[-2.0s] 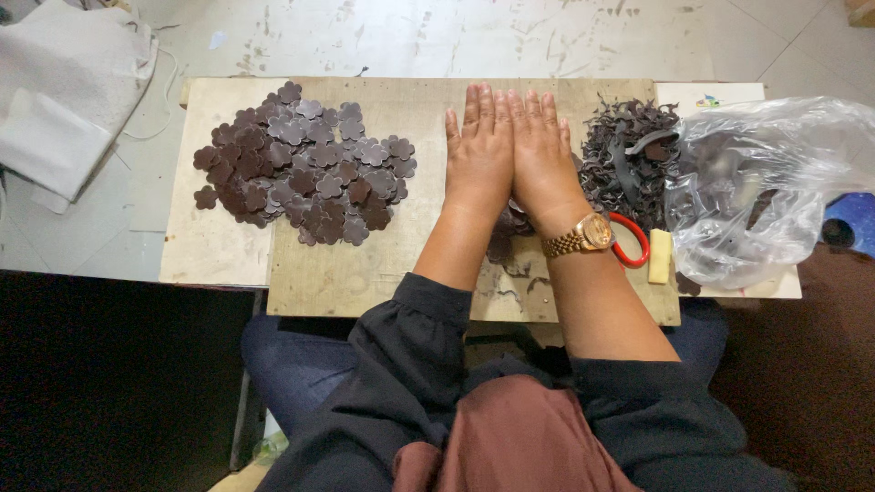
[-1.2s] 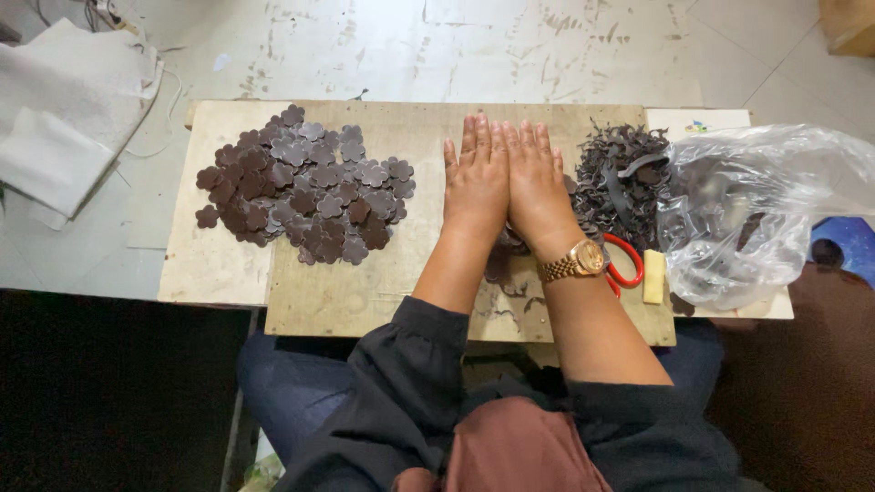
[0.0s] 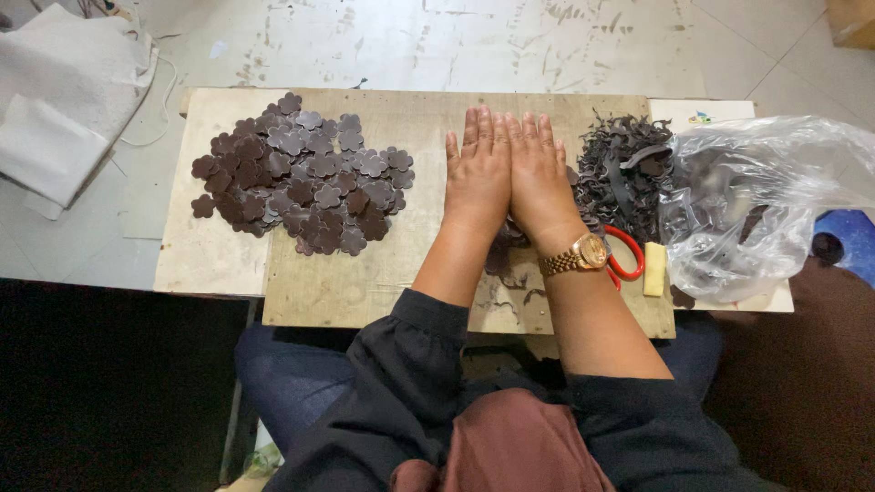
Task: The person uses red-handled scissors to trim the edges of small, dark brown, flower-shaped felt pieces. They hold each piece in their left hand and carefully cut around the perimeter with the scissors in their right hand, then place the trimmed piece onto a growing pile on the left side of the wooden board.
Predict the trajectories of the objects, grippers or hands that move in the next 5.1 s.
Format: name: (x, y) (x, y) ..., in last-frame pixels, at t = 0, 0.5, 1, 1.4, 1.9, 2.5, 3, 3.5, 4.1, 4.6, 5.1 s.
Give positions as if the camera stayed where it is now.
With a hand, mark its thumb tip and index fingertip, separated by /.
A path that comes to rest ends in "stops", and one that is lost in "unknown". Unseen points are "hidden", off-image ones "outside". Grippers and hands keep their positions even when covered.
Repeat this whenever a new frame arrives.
red-handled scissors: (615, 249) (615, 249) (615, 249) (583, 252) (584, 258) (613, 257) (608, 252) (565, 232) (527, 231) (580, 232) (597, 229)
left hand: (499, 152)/(503, 96) (504, 151)/(504, 98) (509, 203)/(502, 200) (517, 229)/(503, 210) (499, 235)/(494, 208) (501, 256)/(493, 232) (504, 243)/(502, 239) (534, 244)/(548, 231) (524, 227)/(540, 225) (507, 226)/(505, 220) (512, 262)/(504, 247)
right hand: (494, 145)/(496, 79) (498, 143)/(497, 90) (596, 205)/(600, 201) (594, 279)/(611, 254) (603, 282)/(616, 263) (632, 286)/(664, 264) (639, 286)/(642, 264) (556, 274)/(561, 238) (582, 246)/(559, 244) (584, 263)/(562, 253) (617, 249)/(569, 251)

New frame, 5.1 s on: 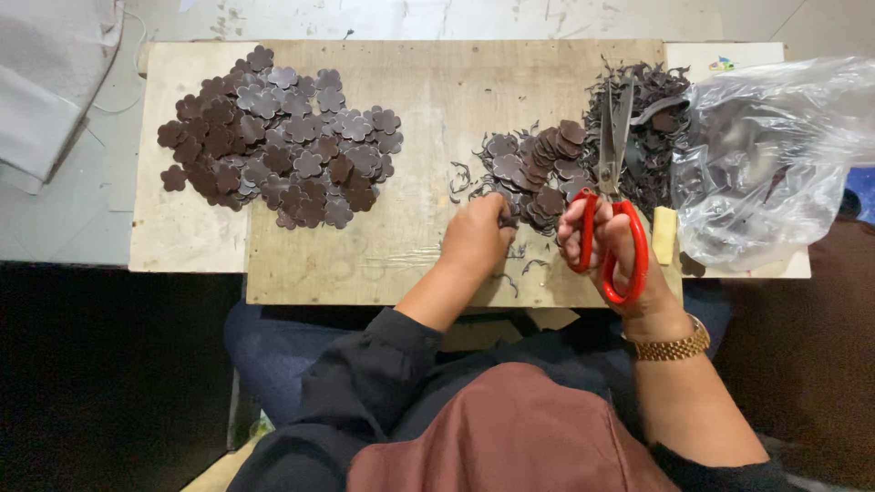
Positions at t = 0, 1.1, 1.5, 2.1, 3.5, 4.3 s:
red-handled scissors: (606, 195) (546, 92) (524, 96) (532, 103) (623, 151) (544, 227)
dark brown felt flower piece: (507, 220) (504, 115) (500, 115) (505, 132) (546, 199) (495, 155)
left hand: (513, 230)/(503, 214) (487, 144)/(485, 135) (712, 314)/(660, 282) (651, 245)/(625, 228) (509, 193)/(523, 182) (495, 166)/(487, 157)
right hand: (625, 216)/(573, 218) (500, 99)/(520, 91) (501, 91)/(520, 85) (508, 118)/(523, 107) (557, 185)/(578, 180) (520, 248)/(514, 229)

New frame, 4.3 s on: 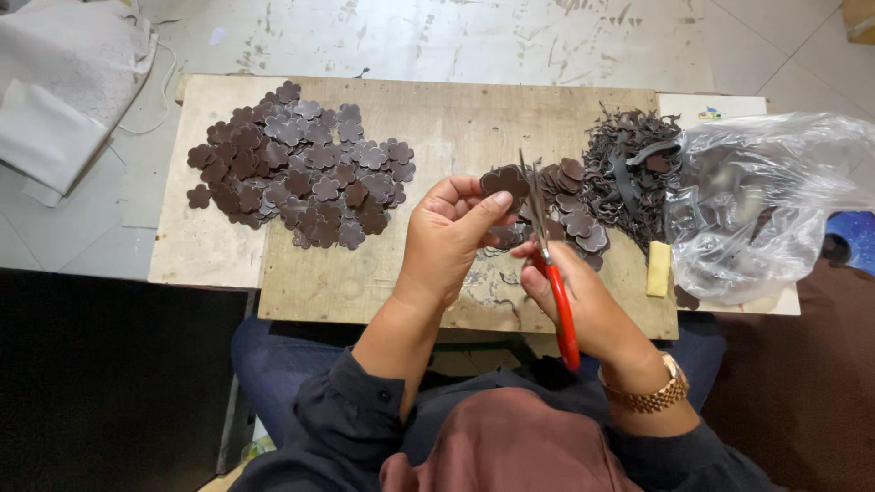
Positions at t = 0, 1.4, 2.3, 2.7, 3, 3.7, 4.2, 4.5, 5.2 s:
red-handled scissors: (545, 256) (532, 246) (531, 247) (534, 242) (532, 247) (534, 250) stops
dark brown felt flower piece: (505, 186) (503, 181) (506, 187) (508, 181) (506, 185) (511, 188) (508, 188) (508, 195) (509, 204)
left hand: (501, 197)/(493, 189) (503, 191)/(491, 189) (506, 195)/(493, 193) (509, 189)/(496, 187) (507, 194)/(493, 193) (511, 198)/(498, 195) (510, 198)/(495, 197) (510, 204)/(494, 201) (514, 211)/(503, 208)
right hand: (522, 275)/(517, 257) (525, 254)/(512, 277) (523, 255)/(513, 277) (526, 249)/(518, 275) (523, 252)/(514, 275) (524, 258)/(509, 270) (528, 259)/(518, 279) (528, 262)/(510, 279) (532, 264)/(506, 285)

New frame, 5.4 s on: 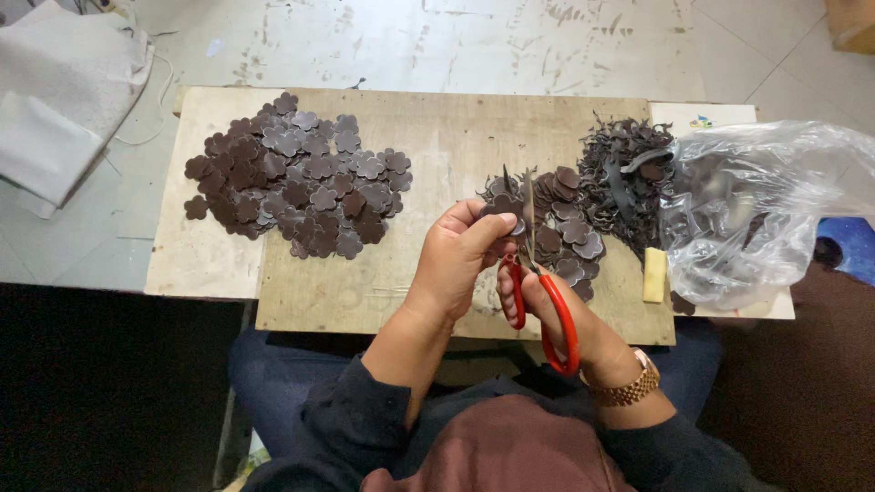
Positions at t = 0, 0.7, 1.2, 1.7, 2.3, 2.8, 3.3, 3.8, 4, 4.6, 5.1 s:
dark brown felt flower piece: (503, 213) (505, 215) (508, 213) (516, 211) (515, 211) (491, 212) (490, 212) (489, 212) (489, 211) (485, 202) (485, 214)
left hand: (505, 218)/(497, 220) (504, 219)/(500, 219) (505, 216)/(502, 217) (516, 217)/(508, 222) (512, 215)/(506, 219) (489, 211)/(489, 219) (491, 210)/(491, 221) (491, 210)/(491, 221) (491, 208)/(491, 219) (485, 205)/(488, 208) (490, 220)/(482, 207)
right hand: (528, 275)/(501, 294) (528, 272)/(503, 294) (530, 267)/(510, 296) (528, 260)/(510, 285) (531, 260)/(513, 292) (520, 278)/(503, 293) (516, 276)/(503, 296) (518, 274)/(499, 297) (519, 271)/(503, 301) (520, 270)/(508, 296) (510, 289)/(497, 301)

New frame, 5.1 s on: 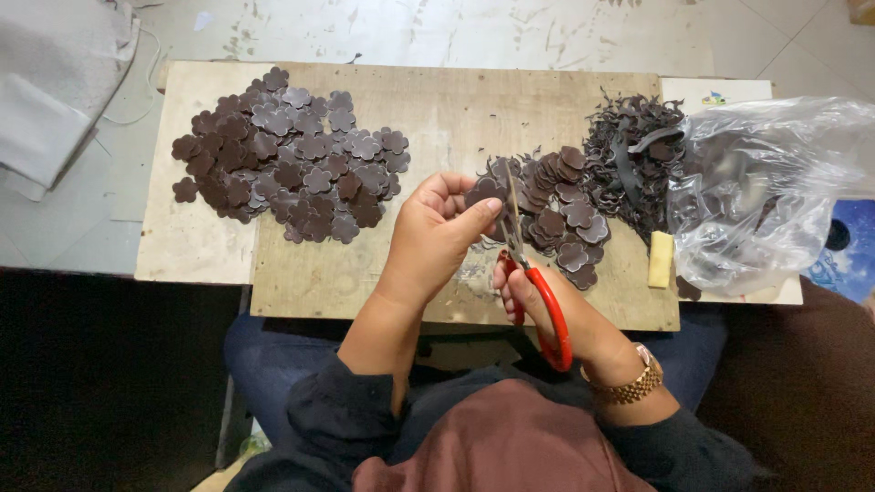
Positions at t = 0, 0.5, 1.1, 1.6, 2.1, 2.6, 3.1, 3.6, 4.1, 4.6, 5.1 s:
left hand: (492, 203)/(484, 190) (490, 203)/(478, 191) (484, 198)/(479, 188) (490, 195)/(479, 187) (490, 192)/(480, 186) (487, 192)/(477, 187) (490, 200)/(479, 198) (489, 200)/(482, 196) (494, 208)/(492, 207) (487, 201)/(483, 199) (496, 205)/(492, 203)
right hand: (512, 275)/(499, 286) (523, 265)/(501, 282) (509, 278)/(493, 286) (514, 268)/(493, 291) (522, 261)/(507, 297) (516, 262)/(509, 293) (515, 264)/(505, 291) (516, 264)/(508, 290) (511, 274)/(499, 287) (522, 260)/(498, 268) (528, 268)/(499, 278)

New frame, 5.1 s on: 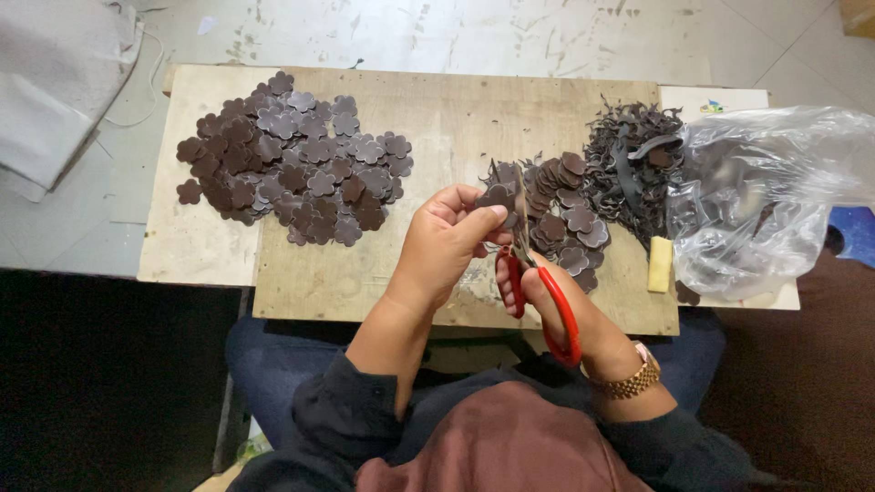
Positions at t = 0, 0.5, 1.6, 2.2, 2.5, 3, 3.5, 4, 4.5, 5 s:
dark brown felt flower piece: (496, 205) (511, 211) (507, 212) (499, 209) (493, 205) (482, 197) (482, 198) (484, 190) (495, 191) (497, 194)
left hand: (498, 210)/(494, 207) (514, 215)/(510, 220) (506, 215)/(500, 220) (494, 206)/(493, 211) (487, 202)/(488, 207) (488, 202)/(482, 199) (488, 204)/(480, 201) (491, 196)/(486, 191) (502, 198)/(497, 189) (502, 198)/(498, 189)
right hand: (530, 272)/(501, 282) (543, 263)/(502, 281) (537, 262)/(518, 293) (531, 265)/(519, 294) (525, 265)/(517, 293) (519, 266)/(512, 294) (521, 266)/(514, 290) (522, 262)/(515, 291) (532, 273)/(511, 292) (532, 268)/(517, 298)

